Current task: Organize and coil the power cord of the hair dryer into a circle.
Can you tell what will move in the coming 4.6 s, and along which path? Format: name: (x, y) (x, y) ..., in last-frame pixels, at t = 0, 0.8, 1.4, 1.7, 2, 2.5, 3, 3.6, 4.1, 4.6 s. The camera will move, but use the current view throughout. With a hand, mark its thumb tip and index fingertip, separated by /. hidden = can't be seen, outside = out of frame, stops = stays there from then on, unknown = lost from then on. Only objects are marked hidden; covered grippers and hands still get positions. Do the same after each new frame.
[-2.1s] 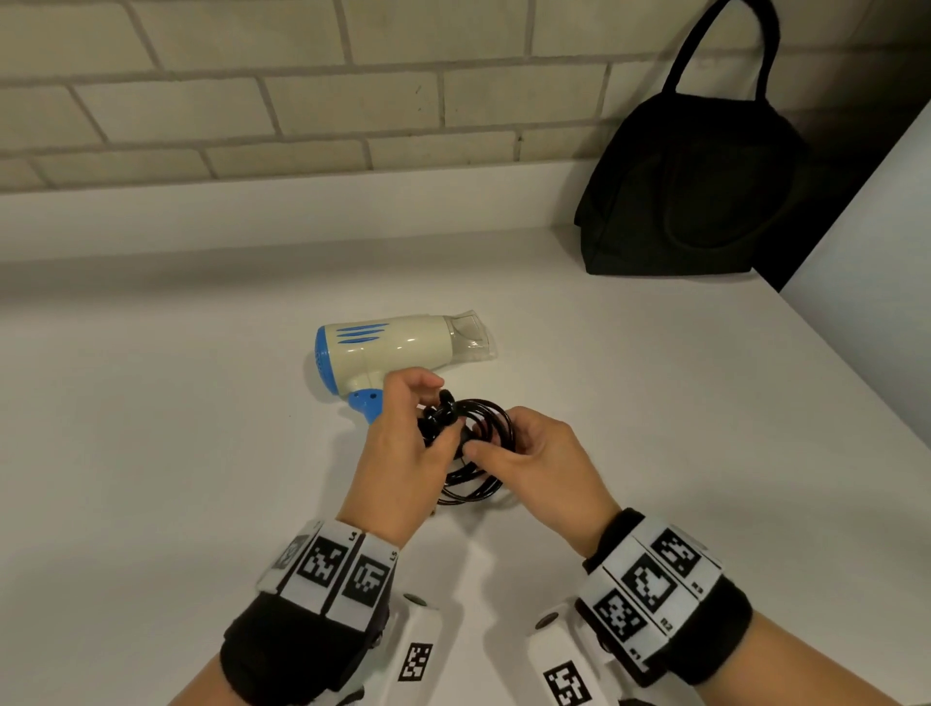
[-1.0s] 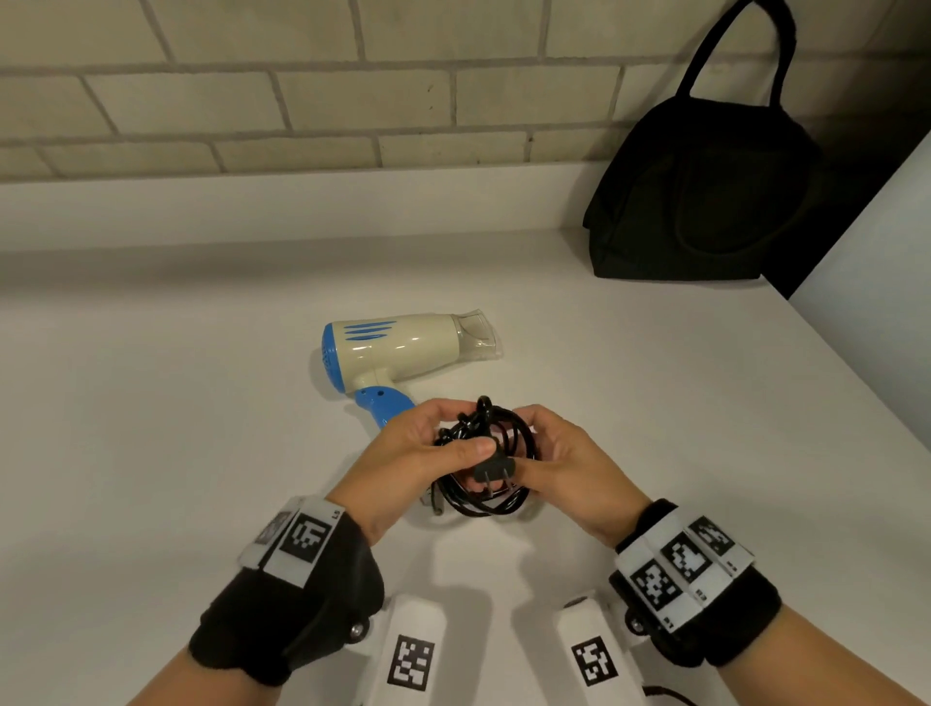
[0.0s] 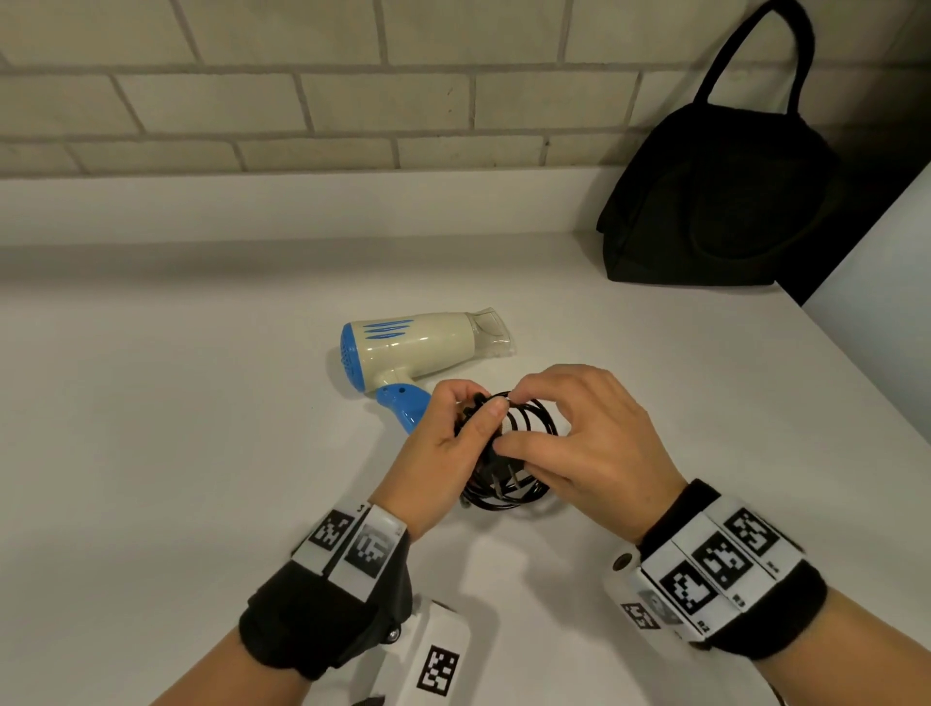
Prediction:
black power cord: (506, 451) (524, 469) (511, 466) (502, 448) (491, 461) (502, 450) (485, 449) (478, 468) (429, 472) (437, 473)
left hand: (496, 395)/(495, 395) (513, 412)/(525, 417) (519, 446)/(497, 395) (496, 463)/(473, 451) (474, 480)/(480, 464) (487, 470)/(484, 429) (467, 455)/(478, 449) (453, 436)/(468, 423) (411, 441)/(409, 424) (425, 441)/(431, 404)
right hand: (503, 449)/(488, 421) (513, 400)/(513, 390) (533, 371)/(524, 401) (550, 368)/(537, 398) (540, 385)/(518, 408) (561, 383)/(540, 405) (548, 375)/(516, 401) (492, 388)/(484, 399) (457, 480)/(479, 433) (461, 467)/(450, 449)

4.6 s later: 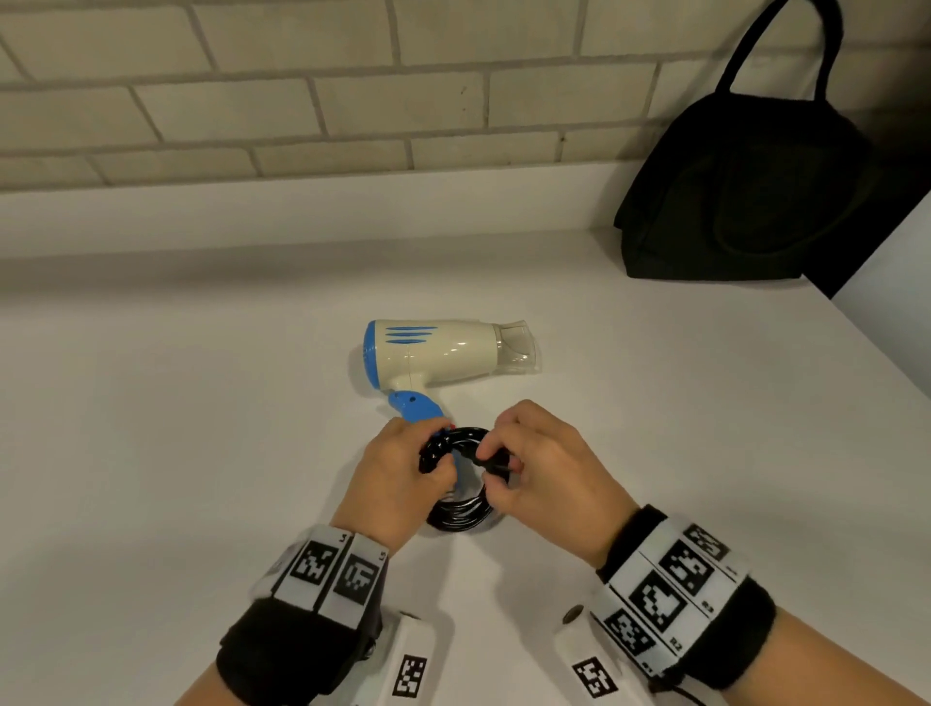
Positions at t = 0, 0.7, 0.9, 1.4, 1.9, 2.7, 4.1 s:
black power cord: (461, 477) (471, 497) (516, 496) (508, 494) (498, 476) (471, 459) (465, 453)
left hand: (449, 445)/(454, 407) (476, 440)/(488, 447) (504, 434)/(508, 443) (520, 458)/(508, 434) (497, 437)/(487, 425) (474, 421)/(477, 415) (459, 465)/(455, 469)
right hand: (486, 471)/(474, 452) (495, 505)/(474, 510) (517, 395)/(530, 354) (497, 422)/(472, 433) (479, 491)/(464, 475) (470, 481)/(476, 458) (499, 412)/(500, 409)

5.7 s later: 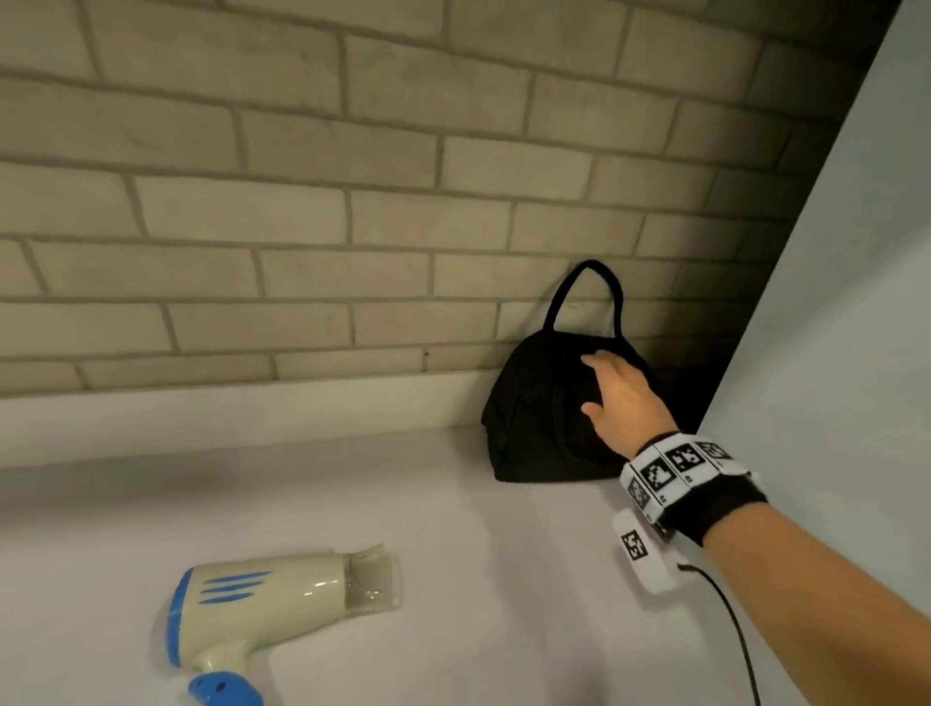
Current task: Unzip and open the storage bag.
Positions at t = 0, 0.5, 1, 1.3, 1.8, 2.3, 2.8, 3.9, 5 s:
black zippered storage bag: (567, 409) (560, 463) (547, 570) (530, 705) (515, 636) (521, 618) (522, 647) (526, 665) (516, 674)

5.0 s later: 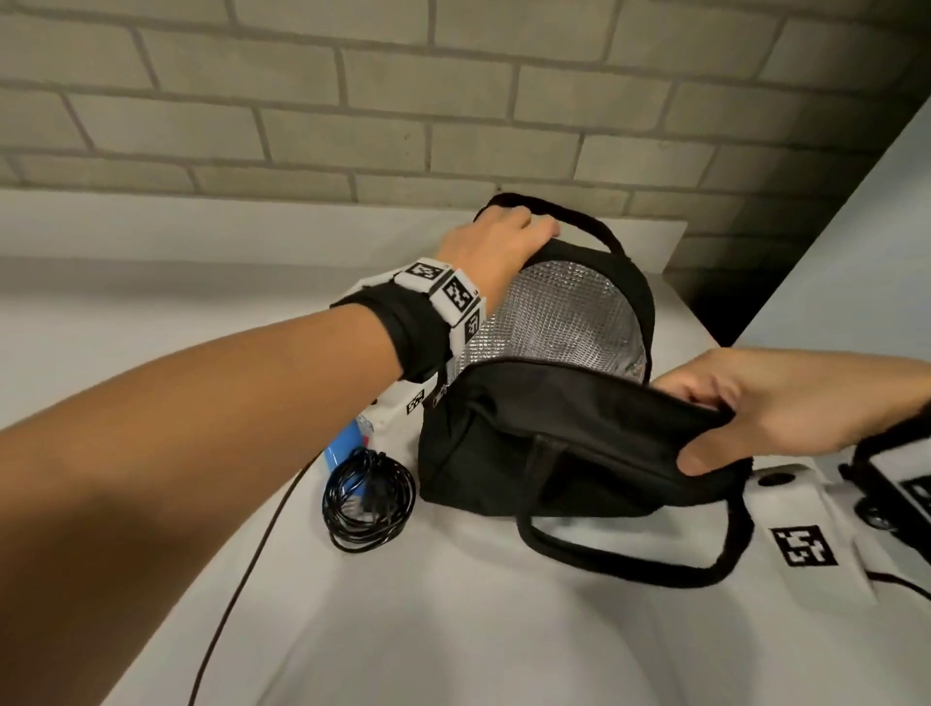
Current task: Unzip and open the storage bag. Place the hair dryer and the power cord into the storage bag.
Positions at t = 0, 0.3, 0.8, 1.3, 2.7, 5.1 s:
cream and blue hair dryer: (343, 444) (343, 444) (343, 444) (346, 372) (262, 392) (521, 383)
black power cord: (368, 499) (368, 499) (368, 499) (368, 499) (255, 571) hidden
black zippered storage bag: (560, 408) (551, 403) (546, 381) (546, 381) (546, 381) (565, 446)
left hand: (507, 256)/(551, 224) (516, 244)/(554, 218) (371, 312)/(359, 317) (372, 407)/(342, 420) (269, 545)/(285, 442) (578, 438)/(564, 368)
right hand: (665, 473)/(643, 453) (663, 514)/(656, 469) (641, 402)/(608, 323) (414, 501)/(408, 482) (275, 503)/(299, 446) (549, 416)/(530, 400)

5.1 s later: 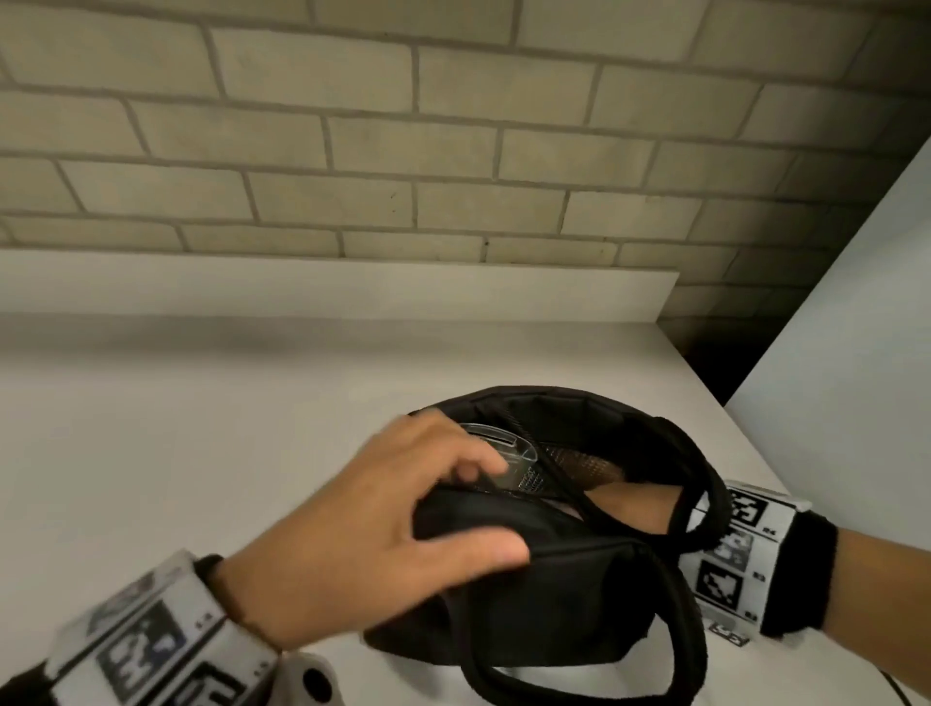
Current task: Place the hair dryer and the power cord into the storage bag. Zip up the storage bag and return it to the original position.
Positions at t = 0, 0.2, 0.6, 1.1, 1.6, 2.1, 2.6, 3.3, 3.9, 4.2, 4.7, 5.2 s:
black zippered storage bag: (538, 546) (516, 538) (520, 527) (506, 517) (495, 497) (501, 482) (488, 494) (502, 493) (492, 504) (490, 501) (461, 509) (475, 500)
left hand: (534, 573)/(527, 474) (412, 471)/(462, 406) (432, 428)/(458, 374) (490, 395)/(484, 379) (483, 426)/(484, 354) (462, 413)/(452, 357) (385, 577)/(412, 476) (358, 456)/(351, 435) (371, 522)/(378, 533) (374, 518)/(380, 526) (350, 431)/(317, 470) (357, 420)/(297, 449)
right hand: (531, 492)/(513, 471) (535, 459)/(509, 467) (542, 481)/(543, 441) (511, 433)/(507, 425) (556, 376)/(566, 355) (616, 401)/(614, 345) (604, 471)/(583, 473) (604, 434)/(608, 437) (414, 552)/(387, 441) (399, 572)/(383, 441) (358, 501)/(369, 457) (332, 438)/(342, 433)

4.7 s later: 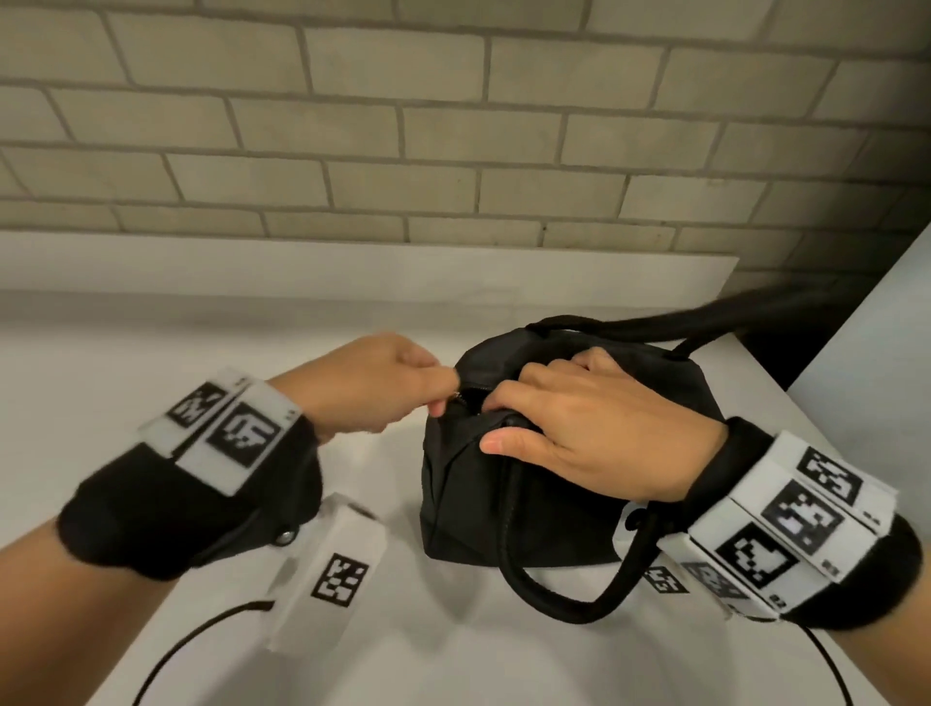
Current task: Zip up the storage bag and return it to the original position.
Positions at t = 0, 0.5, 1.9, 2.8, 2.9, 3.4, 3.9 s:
left hand: (454, 383)/(432, 412) (459, 374)/(414, 394) (440, 429)/(446, 402) (649, 416)/(641, 418) (650, 418)/(643, 419) (501, 450)/(510, 420) unknown
right hand: (474, 437)/(468, 408) (436, 390)/(442, 387) (723, 370)/(720, 386) (689, 460)/(682, 464) (683, 462)/(671, 462) (631, 463)/(635, 435) unknown

